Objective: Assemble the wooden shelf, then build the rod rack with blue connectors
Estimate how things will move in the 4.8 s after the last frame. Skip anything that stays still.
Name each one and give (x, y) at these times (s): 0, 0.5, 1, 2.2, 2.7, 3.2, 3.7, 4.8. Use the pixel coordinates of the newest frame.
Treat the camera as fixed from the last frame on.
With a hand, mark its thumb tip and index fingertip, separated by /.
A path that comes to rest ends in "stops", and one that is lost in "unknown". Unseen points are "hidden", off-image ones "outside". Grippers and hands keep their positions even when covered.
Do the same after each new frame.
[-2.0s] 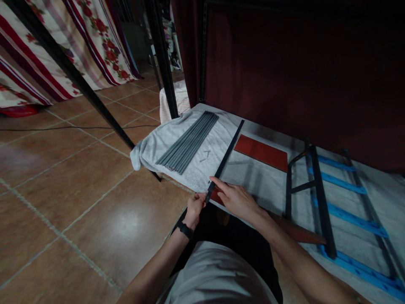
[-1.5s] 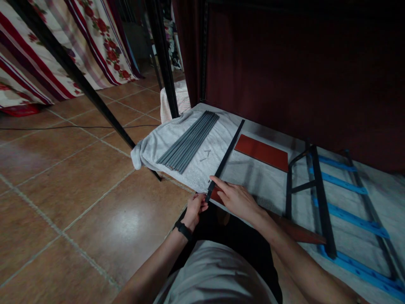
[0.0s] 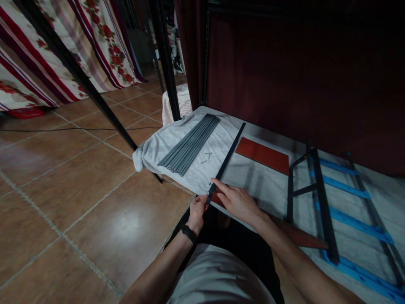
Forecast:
left hand: (210, 193)/(208, 200) (208, 195)/(207, 199) (207, 194)/(206, 200) (210, 194)/(208, 199) (209, 196)/(207, 200) (208, 180)/(210, 185) (213, 183)/(214, 182) (213, 182)/(210, 189)
right hand: (220, 194)/(211, 179) (220, 194)/(211, 180) (220, 194)/(211, 180) (219, 194)/(211, 180) (220, 195)/(211, 180) (220, 194)/(216, 175) (221, 193)/(222, 187) (221, 194)/(219, 193)

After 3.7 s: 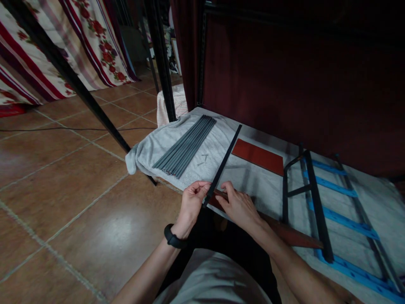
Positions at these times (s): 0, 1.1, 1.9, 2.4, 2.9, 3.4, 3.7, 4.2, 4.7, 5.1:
red-brown wooden shelf board: (272, 225) (272, 225) (273, 225) (273, 225) (273, 224) (274, 225) (274, 224) (274, 224) (274, 225) (257, 229)
left hand: (211, 186)/(212, 185) (211, 186)/(208, 192) (212, 184)/(208, 193) (210, 185)/(205, 193) (210, 186)/(208, 194) (213, 184)/(208, 192) (210, 185)/(206, 193) (210, 184)/(205, 192) (203, 182)/(205, 191) (206, 200)/(205, 206)
right hand: (219, 196)/(220, 190) (219, 197)/(216, 196) (219, 197)/(216, 196) (219, 197)/(216, 196) (219, 197)/(214, 195) (219, 197)/(215, 195) (219, 197)/(214, 193) (219, 198)/(213, 193) (219, 198)/(215, 190) (217, 197)/(208, 184)

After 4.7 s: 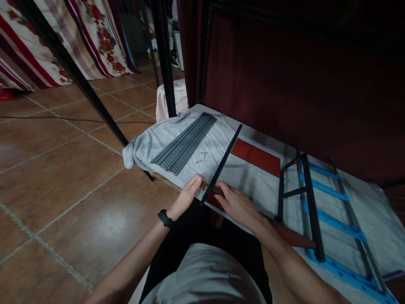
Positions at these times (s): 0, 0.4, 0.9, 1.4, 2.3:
red-brown wooden shelf board: (271, 225) (254, 227) (252, 227) (252, 227) (255, 226)
left hand: (202, 180)/(203, 189) (203, 197)/(203, 203) stops
right hand: (217, 196)/(214, 188) (216, 195)/(206, 182) (220, 194)/(210, 182) (219, 195)/(210, 183) (216, 197)/(207, 184)

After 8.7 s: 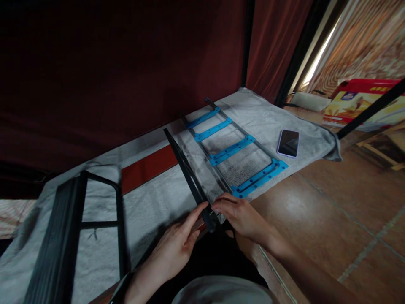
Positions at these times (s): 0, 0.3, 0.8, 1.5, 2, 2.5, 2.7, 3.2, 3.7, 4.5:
black metal side frame: (189, 176) (183, 178) (172, 184) (157, 190) (156, 190) (162, 188) (170, 187) (176, 182) (177, 185) (176, 188)
red-brown wooden shelf board: (197, 226) (121, 287) (101, 298) outside outside outside outside outside (112, 295) (115, 295)
small silver screw: (213, 210) (213, 212) (213, 212) (211, 213) (212, 212) (210, 214) (208, 217) (206, 216) (209, 219) hidden
left hand: (197, 230)/(207, 203) (196, 230)/(207, 203) (195, 236)/(208, 203) (194, 239)/(206, 206) (191, 249)/(208, 205) (193, 245)/(206, 205) (196, 238)/(205, 205) (198, 238)/(202, 204) (197, 236)/(204, 209) (194, 233)/(201, 218)
right hand: (217, 211)/(207, 215) (217, 211)/(209, 215) (218, 211)/(213, 214) (216, 215)/(211, 218) (215, 216)/(211, 217) (214, 218)/(206, 214) (213, 219)/(205, 216) stops

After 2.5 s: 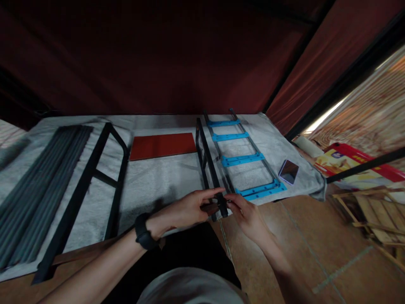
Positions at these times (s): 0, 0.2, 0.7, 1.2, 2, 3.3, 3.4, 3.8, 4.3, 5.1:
red-brown wooden shelf board: (127, 239) (130, 238) (137, 236) (140, 234) (140, 236) (134, 239) (131, 239) (133, 238) (132, 239) (130, 237)
left hand: (212, 220)/(227, 191) (214, 215)/(224, 192) (216, 215)/(221, 190) (212, 214)/(221, 195) (210, 212)/(216, 202) (215, 218)/(221, 217) (215, 216)/(218, 216) (212, 213)/(222, 194) (211, 213)/(224, 199) (210, 213)/(221, 194)

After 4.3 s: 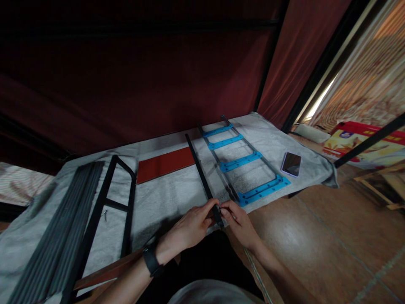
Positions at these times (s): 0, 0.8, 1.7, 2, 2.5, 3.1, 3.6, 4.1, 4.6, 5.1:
red-brown wooden shelf board: (138, 256) (137, 255) (142, 251) (142, 249) (143, 247) (141, 250) stops
left hand: (210, 221)/(221, 205) (209, 221)/(218, 201) (209, 218)/(217, 197) stops

